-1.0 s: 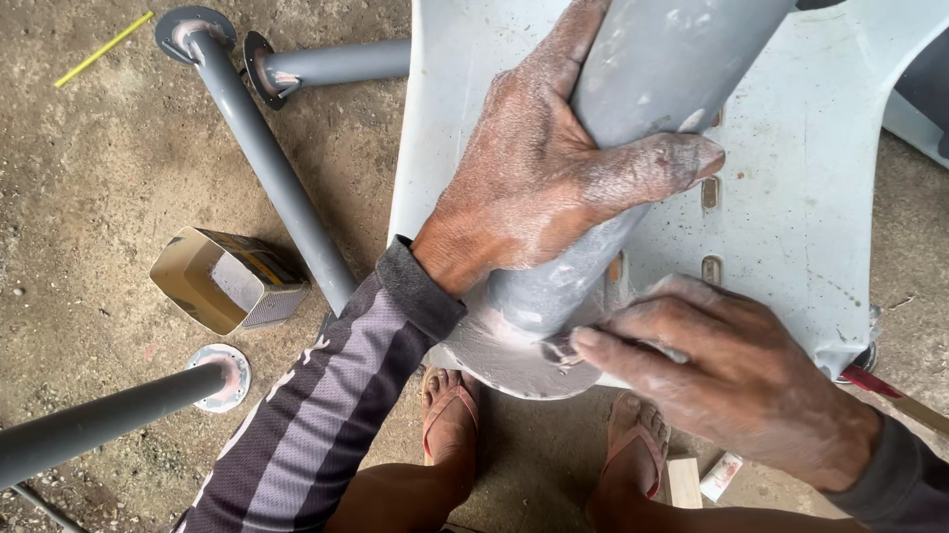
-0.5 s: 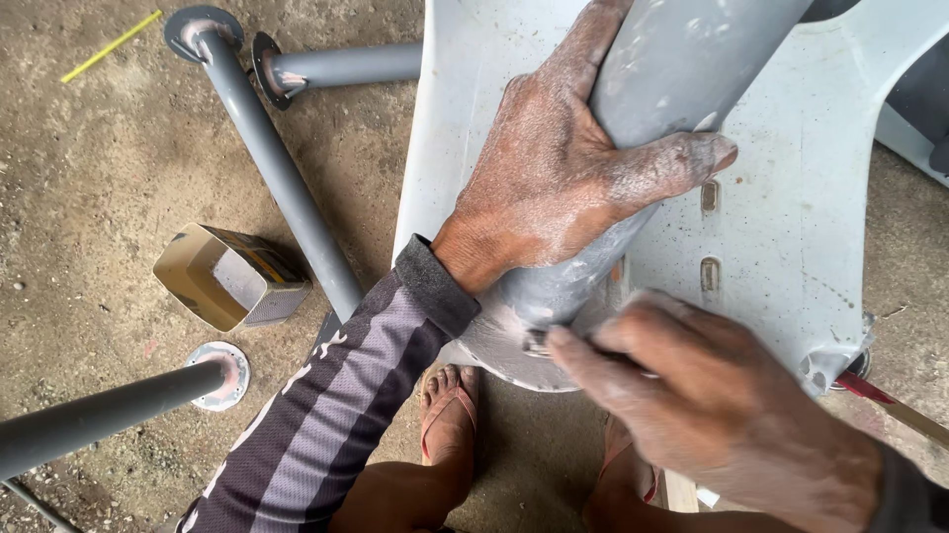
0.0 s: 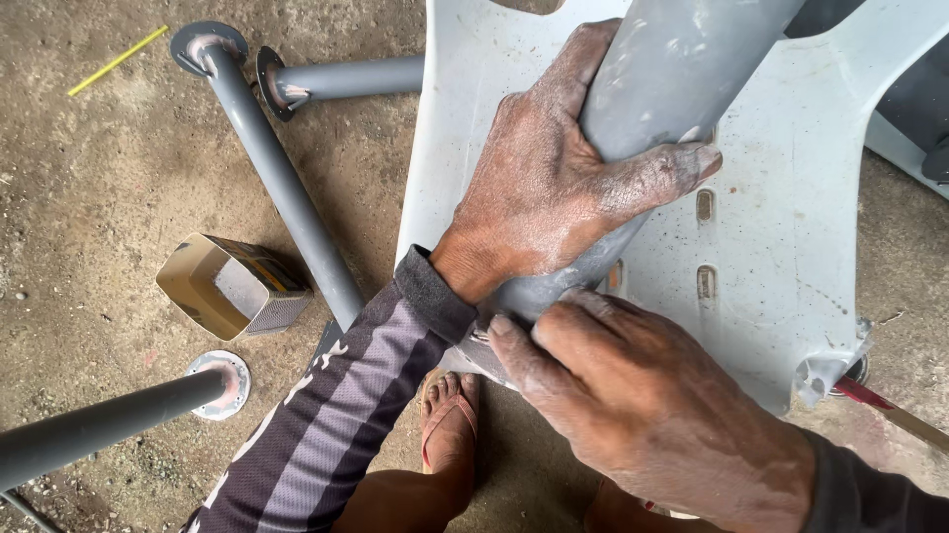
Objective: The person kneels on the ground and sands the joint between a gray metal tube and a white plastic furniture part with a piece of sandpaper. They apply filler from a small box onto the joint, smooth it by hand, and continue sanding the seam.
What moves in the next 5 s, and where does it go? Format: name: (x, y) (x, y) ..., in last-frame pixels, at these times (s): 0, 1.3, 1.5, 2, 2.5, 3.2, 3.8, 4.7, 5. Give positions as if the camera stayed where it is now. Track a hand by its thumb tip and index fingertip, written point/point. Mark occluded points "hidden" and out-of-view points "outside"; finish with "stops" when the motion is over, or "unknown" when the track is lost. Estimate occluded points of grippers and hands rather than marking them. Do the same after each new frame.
gray metal tube with round flange: (652, 118) (666, 131) (655, 131) (664, 132) (663, 105) (655, 213) (598, 335) (670, 254) (698, 270)
small folded piece of sandpaper: (482, 335) (579, 382) (535, 377) (578, 377) (555, 382) (579, 356) (583, 362) (553, 393) (557, 405)
left hand: (707, 184)/(649, 31) (716, 193)/(653, 55) (708, 196)/(659, 57) (734, 196)/(666, 42) (749, 140)/outside (741, 295)/(705, 188) (690, 284)/(738, 216) (766, 387)/(821, 272) (772, 404)/(833, 276)
right hand: (582, 374)/(542, 336) (649, 438)/(597, 375) (604, 440)/(555, 369) (625, 427)/(569, 363) (650, 433)/(572, 373) (606, 420)/(575, 364) (599, 400)/(566, 368) (584, 435)/(559, 398) (584, 448)/(550, 411)

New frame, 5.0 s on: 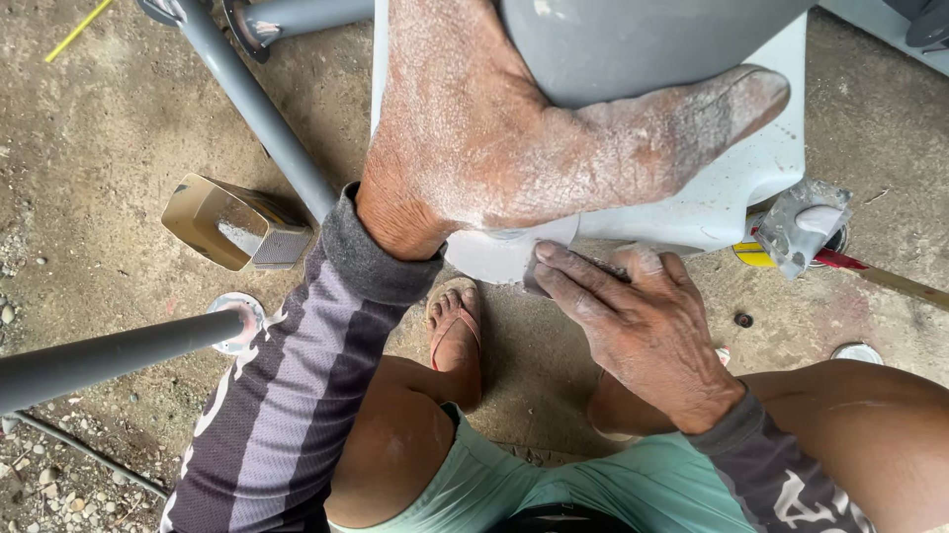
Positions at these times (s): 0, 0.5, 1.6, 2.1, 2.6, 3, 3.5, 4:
gray metal tube with round flange: (623, 52) (628, 86) outside outside outside outside outside outside
small folded piece of sandpaper: (538, 272) (504, 296) hidden hidden hidden hidden hidden hidden
left hand: (696, 168)/(739, 29) (717, 198)/(764, 13) (887, 68)/outside (835, 115)/outside (807, 87)/outside (778, 98)/outside (807, 102)/outside (785, 78)/outside
right hand: (567, 310)/(531, 276) (533, 315)/(505, 278) (564, 266)/(534, 252) (582, 278)/(551, 258) (579, 262)/(552, 243) (565, 279)/(548, 245) (563, 267)/(557, 251) (555, 265)/(548, 256)

